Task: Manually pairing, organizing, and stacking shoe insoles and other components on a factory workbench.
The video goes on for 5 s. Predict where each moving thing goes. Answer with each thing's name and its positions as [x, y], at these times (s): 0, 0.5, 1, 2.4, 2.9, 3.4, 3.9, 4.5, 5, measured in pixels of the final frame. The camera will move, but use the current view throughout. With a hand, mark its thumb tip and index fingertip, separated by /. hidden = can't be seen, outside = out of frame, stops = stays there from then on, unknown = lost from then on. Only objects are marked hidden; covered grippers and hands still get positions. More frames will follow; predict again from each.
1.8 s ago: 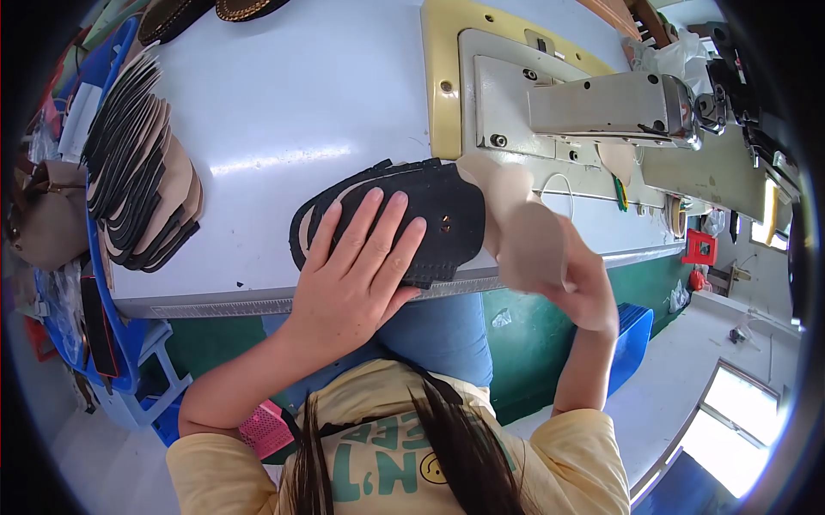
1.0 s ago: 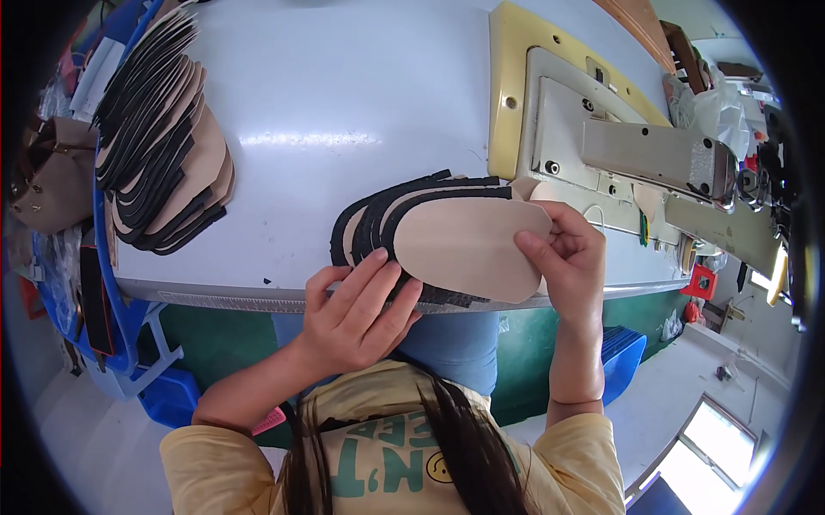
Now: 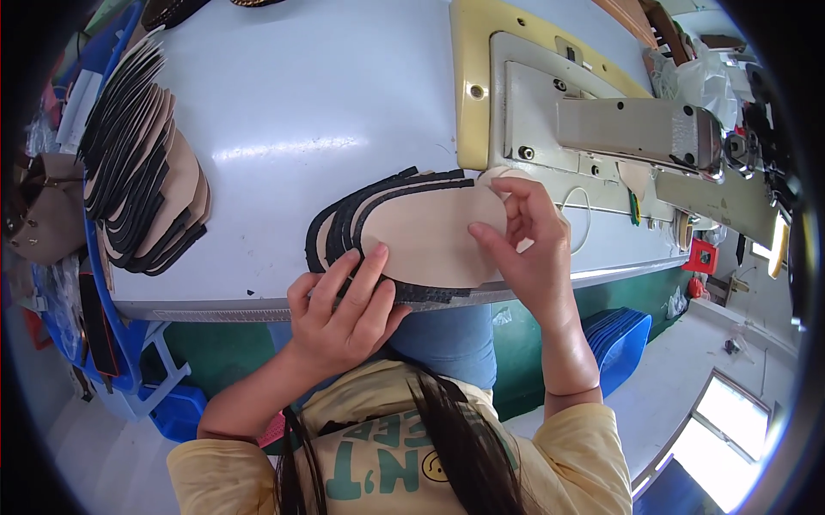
single beige insole: [432, 237] [442, 222] [442, 222] hidden hidden hidden hidden hidden hidden
spare beige insoles: [505, 183] [526, 216] [639, 207] [654, 190] stops
stack of bronze uppers paired with beige insoles: [393, 234] [393, 234] [393, 234] [430, 152] [418, 136] [430, 148] outside outside [357, 38]
small stack of bronze shoe uppers: [255, 3] [255, 3] [255, 3] [255, 3] [255, 3] [255, 3] outside [339, 18] [348, 73]
left hand: [397, 299]/[384, 286] [402, 293]/[400, 236] [388, 284]/[415, 200] [376, 208]/[392, 144] [405, 161]/[364, 122] [423, 182]/[389, 139] outside outside [380, 28]/outside
right hand: [476, 231]/[493, 191] [519, 225]/[548, 196] [639, 204]/[635, 196] [575, 212]/[581, 208] [498, 233]/[539, 182] [455, 174]/[497, 74] unknown

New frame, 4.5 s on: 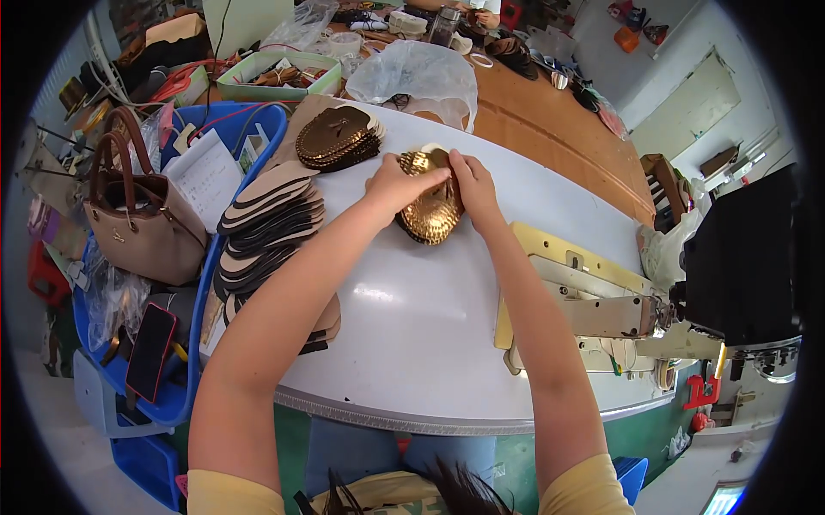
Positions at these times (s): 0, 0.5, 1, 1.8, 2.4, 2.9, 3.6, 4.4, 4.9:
stack of bronze uppers paired with beige insoles: [428, 193] [451, 253] [447, 255] [453, 271] [465, 306] [466, 286] [467, 265] [464, 278] [464, 278]
small stack of bronze shoe uppers: [429, 216] [435, 270] hidden hidden hidden hidden hidden hidden hidden
small stack of bronze shoe uppers: [338, 138] [338, 138] [329, 131] [451, 300] hidden hidden hidden hidden hidden
left hand: [442, 173]/[393, 159] [466, 251]/[456, 194] [358, 151]/[375, 112] [466, 356]/[492, 316] [437, 340]/[426, 252] [456, 322]/[431, 238] [455, 320]/[443, 241] [432, 346]/[408, 281] [377, 396]/[381, 371]
right hand: [448, 153]/[448, 162] [466, 253]/[480, 184] [462, 258]/[485, 216] [475, 267]/[485, 229] [494, 297]/[500, 244] [500, 255]/[510, 244] [454, 299]/[507, 251] [487, 349]/[498, 344] [479, 375]/[487, 380]

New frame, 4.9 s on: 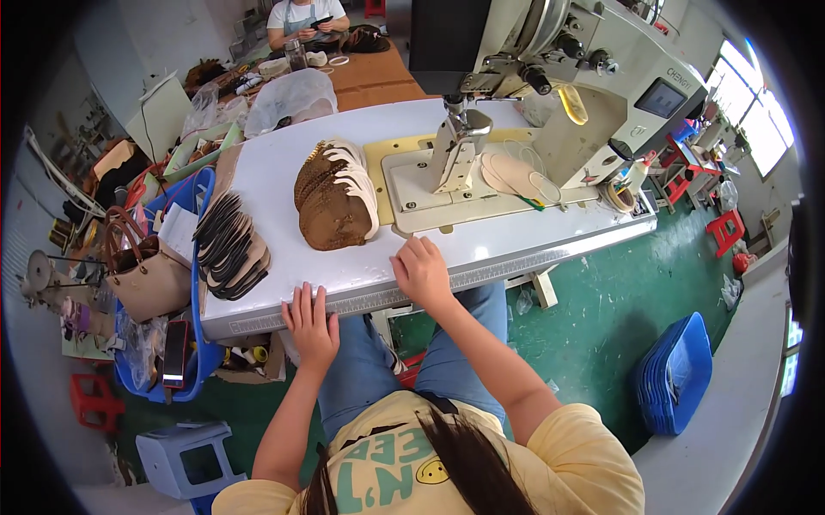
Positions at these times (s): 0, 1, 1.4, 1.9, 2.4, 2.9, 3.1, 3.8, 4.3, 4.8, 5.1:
large fanned stack of black-edged uppers and insoles: [231, 247] [234, 248] [229, 244] [224, 236] [230, 241] [232, 243] [223, 232] [235, 254] [221, 219] [217, 214] [201, 218]
left hand: [331, 314]/[319, 287] [216, 212]/[208, 194] [223, 236]/[214, 201] [222, 282]/[221, 245] [223, 276]/[230, 244] [217, 272]/[218, 235] [215, 255]/[194, 214] [226, 271]/[209, 229] [217, 239]/[191, 203] [221, 232]/[188, 208] [209, 238]/[170, 221]
right hand: [396, 260]/[402, 260] [277, 300]/[288, 266] [250, 260]/[255, 261] [241, 251]/[243, 256] [244, 181]/[258, 176] [222, 215]/[231, 214] [220, 203]/[238, 216] [224, 218]/[228, 227] [258, 224]/[264, 216] [238, 250]/[248, 232] [240, 237]/[245, 222]

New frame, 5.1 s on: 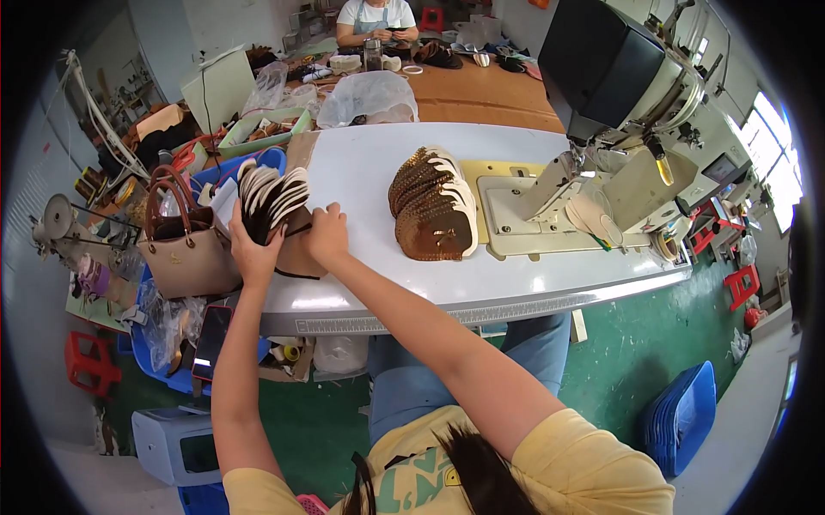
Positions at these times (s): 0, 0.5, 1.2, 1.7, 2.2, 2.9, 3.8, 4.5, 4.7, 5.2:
stack of bronze uppers paired with beige insoles: [433, 205] [433, 205] [433, 205] [428, 191] [426, 163] [441, 191] [435, 167] stops
large fanned stack of black-edged uppers and insoles: [272, 201] [288, 210] [314, 217] [291, 158] [313, 146] [342, 160] stops
left hand: [280, 224]/[238, 197] [283, 238]/[252, 205] [309, 250]/[296, 201] [290, 168]/[286, 157] [293, 141]/[300, 140] [355, 198]/[362, 176] [342, 268]/[325, 244] [339, 275]/[325, 269] [338, 272]/[324, 262] [342, 284]/[328, 267]
right hand: [309, 230]/[316, 216] [298, 230]/[308, 224] [328, 216]/[316, 221] [415, 249]/[412, 208] [413, 215]/[413, 175] [438, 238]/[443, 219] [408, 90]/[409, 82] [404, 76]/[407, 69] [401, 81]/[402, 77] [407, 72]/[413, 61]

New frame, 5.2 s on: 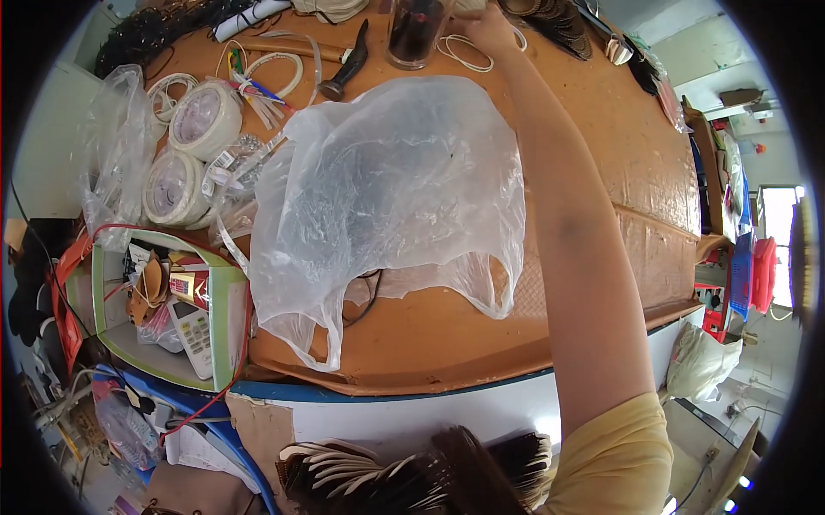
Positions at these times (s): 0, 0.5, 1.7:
bundle of cream insoles: [468, 8] [590, 93] outside
left hand: [357, 486]/[336, 473] [362, 497]/[339, 489] outside
right hand: [464, 23]/[482, 1] [589, 149]/[576, 133] outside

